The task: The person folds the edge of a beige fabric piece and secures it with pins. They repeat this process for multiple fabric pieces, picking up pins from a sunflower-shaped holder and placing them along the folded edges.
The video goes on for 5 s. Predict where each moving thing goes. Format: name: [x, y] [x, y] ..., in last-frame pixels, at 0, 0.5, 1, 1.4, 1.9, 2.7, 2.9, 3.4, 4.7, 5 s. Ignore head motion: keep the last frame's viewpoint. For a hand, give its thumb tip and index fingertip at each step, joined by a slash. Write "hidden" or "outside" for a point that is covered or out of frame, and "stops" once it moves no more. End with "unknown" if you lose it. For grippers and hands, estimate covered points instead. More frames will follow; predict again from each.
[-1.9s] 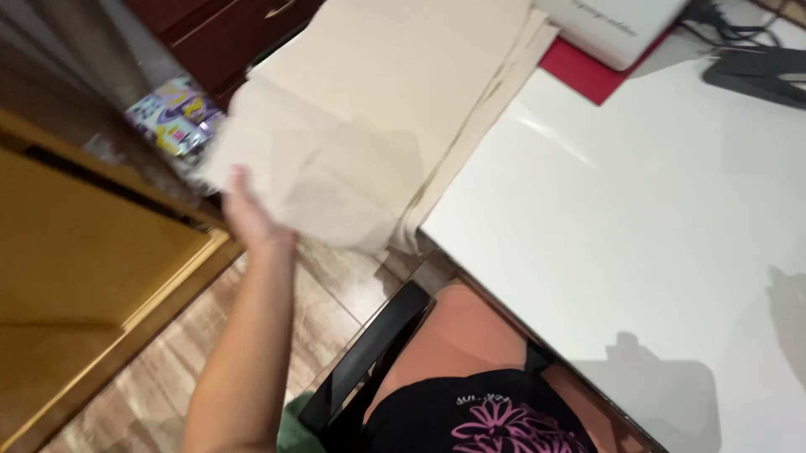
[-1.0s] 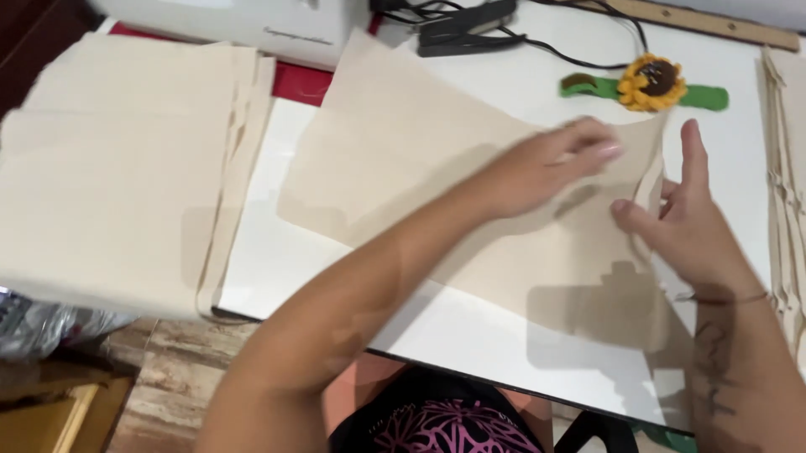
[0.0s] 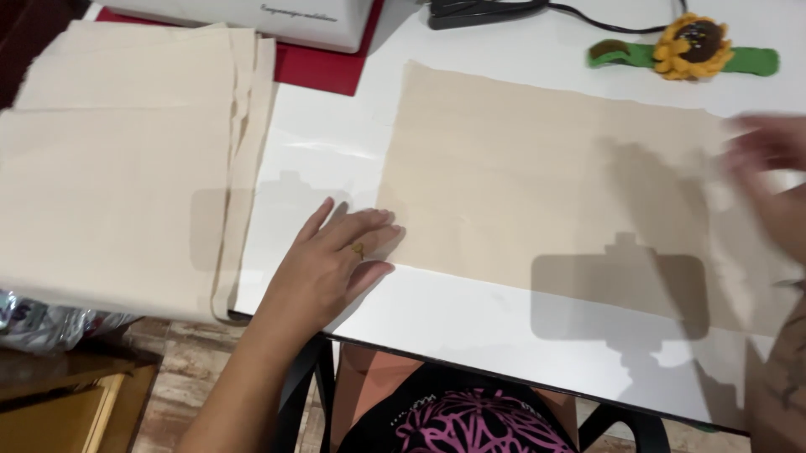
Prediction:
beige fabric piece: [573, 195] [573, 195] [562, 189] [559, 187] [559, 187] [553, 185] [553, 186] [554, 187] [562, 191] [563, 189]
left hand: [388, 265]/[397, 227] [382, 267]/[387, 241] [377, 249]/[379, 243] [376, 245]/[372, 251] [380, 243]/[365, 246] [383, 279]/[381, 253] [398, 298]/[379, 250] [414, 313]/[390, 251] [459, 348]/[434, 264] [466, 341]/[443, 265]
right hand: [730, 158]/[734, 129] [426, 261]/[420, 249] [432, 253]/[427, 250] [411, 256]/[420, 257] [408, 255]/[427, 258] [409, 256]/[427, 259] [407, 255]/[425, 258] [415, 257]/[429, 258] [468, 276]/[475, 281] [491, 282]/[495, 273]

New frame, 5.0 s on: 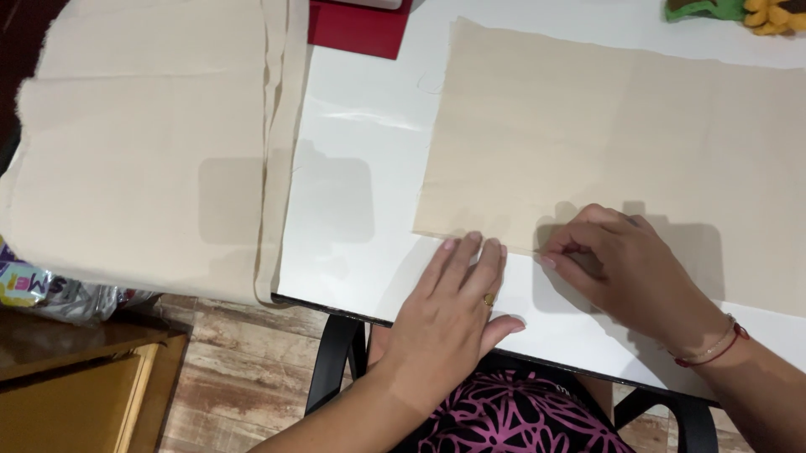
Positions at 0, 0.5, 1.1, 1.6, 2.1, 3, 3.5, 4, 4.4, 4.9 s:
beige fabric piece: [626, 161] [647, 163] [662, 167] [670, 165] [664, 162] [670, 165] [665, 162] [665, 161] [662, 163] [644, 148]
left hand: [526, 328]/[500, 246] [543, 326]/[524, 250] [559, 327]/[551, 256] [579, 339]/[559, 253] [578, 334]/[564, 256] [630, 359]/[608, 262] [641, 352]/[620, 268] [654, 347]/[647, 273] [664, 360]/[653, 274] [648, 340]/[647, 267]
right hand: [548, 264]/[552, 254] [572, 273]/[582, 265] [578, 267]/[592, 264] [609, 272]/[616, 271] [621, 280]/[623, 276] [638, 277]/[639, 278] [656, 288]/[660, 282] [659, 286]/[669, 288] [685, 291]/[690, 289] [678, 285]/[682, 275]

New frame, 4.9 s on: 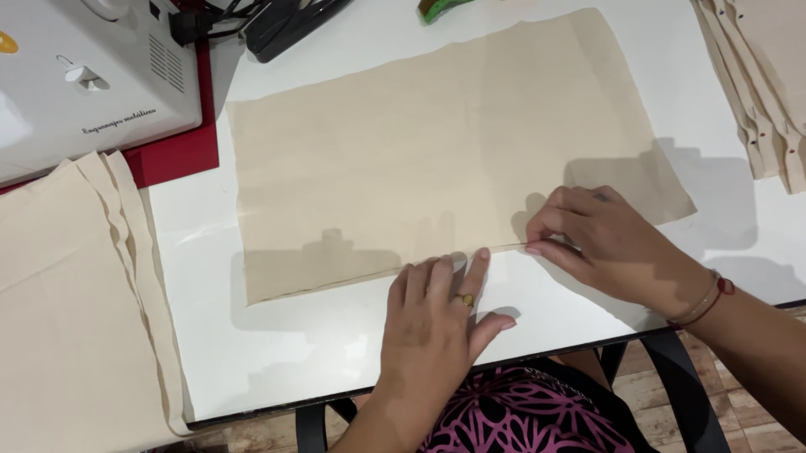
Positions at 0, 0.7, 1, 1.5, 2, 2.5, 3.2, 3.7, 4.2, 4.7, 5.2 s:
left hand: [518, 317]/[485, 254] [549, 317]/[505, 247] [561, 321]/[514, 245] [577, 315]/[530, 241] [602, 313]/[550, 236] [621, 311]/[579, 230] [644, 299]/[599, 228] [664, 304]/[617, 221] [676, 308]/[617, 224] [680, 301]/[642, 213] [680, 300]/[644, 214]
right hand: [536, 249]/[535, 238] [554, 248]/[558, 241] [557, 244]/[568, 239] [583, 240]/[588, 229] [611, 237]/[607, 224] [622, 241]/[625, 226] [637, 234]/[656, 223] [653, 226]/[654, 216] [661, 221]/[667, 214] [666, 218]/[687, 223] [685, 252]/[663, 222]

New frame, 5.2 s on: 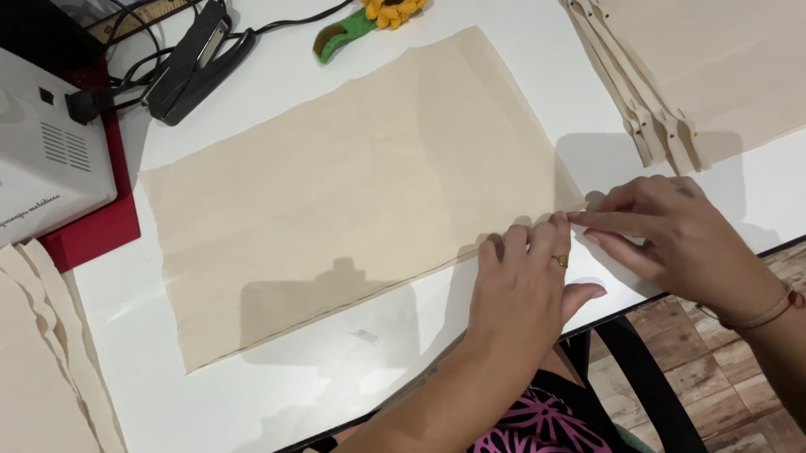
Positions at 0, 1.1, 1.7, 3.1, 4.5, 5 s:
beige fabric piece: [356, 187] [356, 188] [356, 188] [356, 189] [342, 195] [313, 209]
left hand: [603, 291]/[557, 213] [609, 291]/[563, 212] [611, 293]/[563, 211] [608, 284]/[561, 215] [242, 370]/[225, 330] [235, 375]/[239, 350]
right hand: [604, 241]/[576, 217] [587, 208]/[589, 201] [588, 220]/[587, 208] [591, 199]/[579, 176] [476, 227]/[452, 213] [271, 350]/[258, 344]

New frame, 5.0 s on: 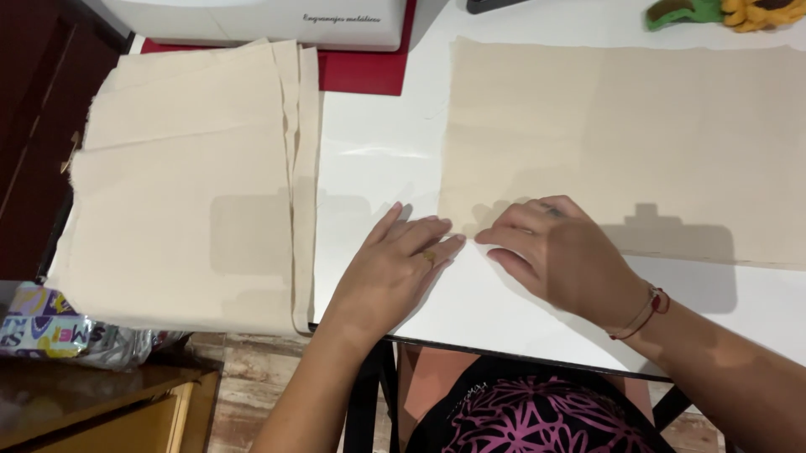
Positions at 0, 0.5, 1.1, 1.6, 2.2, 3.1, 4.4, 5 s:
beige fabric piece: [655, 151] [637, 147] [652, 140] [652, 139] [659, 139] [670, 150] [685, 134] [685, 134]
left hand: [446, 258]/[459, 239] [439, 233]/[453, 237] [456, 226]/[452, 228] [446, 221]/[435, 229] [442, 243]/[448, 235] [521, 306]/[481, 225] [519, 329]/[523, 231] [519, 332]/[525, 235]
right hand: [492, 255]/[480, 243] [485, 244]/[481, 240] [483, 230]/[491, 236] [479, 230]/[495, 236] [479, 232]/[497, 235] [505, 232]/[534, 240] outside [778, 2]/outside

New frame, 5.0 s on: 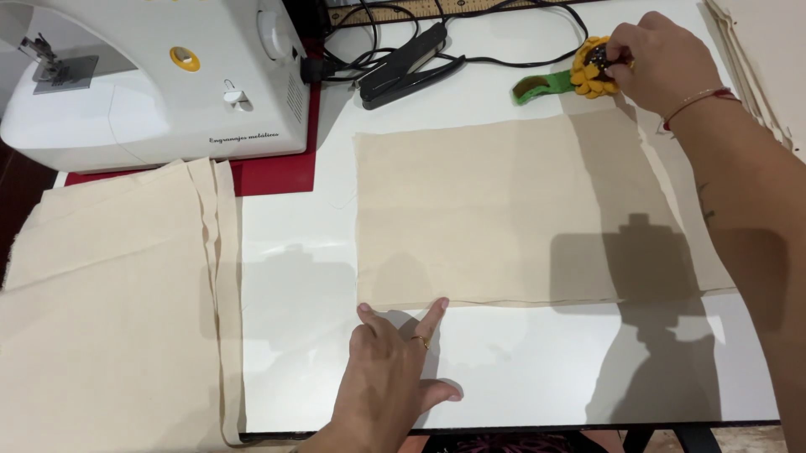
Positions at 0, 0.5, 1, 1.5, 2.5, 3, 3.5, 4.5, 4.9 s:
bunch of sewing pins: hidden hidden hidden hidden [604, 63] [541, 146] [499, 208] [492, 212] [492, 212]
single sewing pin: hidden hidden hidden hidden hidden hidden hidden [469, 270] [447, 303]
left hand: [459, 397]/[444, 301] [459, 397]/[445, 301] [461, 398]/[445, 301] [462, 398]/[446, 301] [463, 396]/[447, 301] [464, 394]/[446, 298] [464, 391]/[447, 299] [468, 391]/[450, 298] [472, 387]/[450, 295]
right hand: [613, 68]/[617, 58] [623, 60]/[619, 55] [626, 61]/[629, 62] [620, 65]/[623, 58] [620, 60]/[624, 58] [547, 141]/[545, 139] [504, 196]/[507, 200] [486, 275]/[477, 274] [459, 305]/[456, 300]

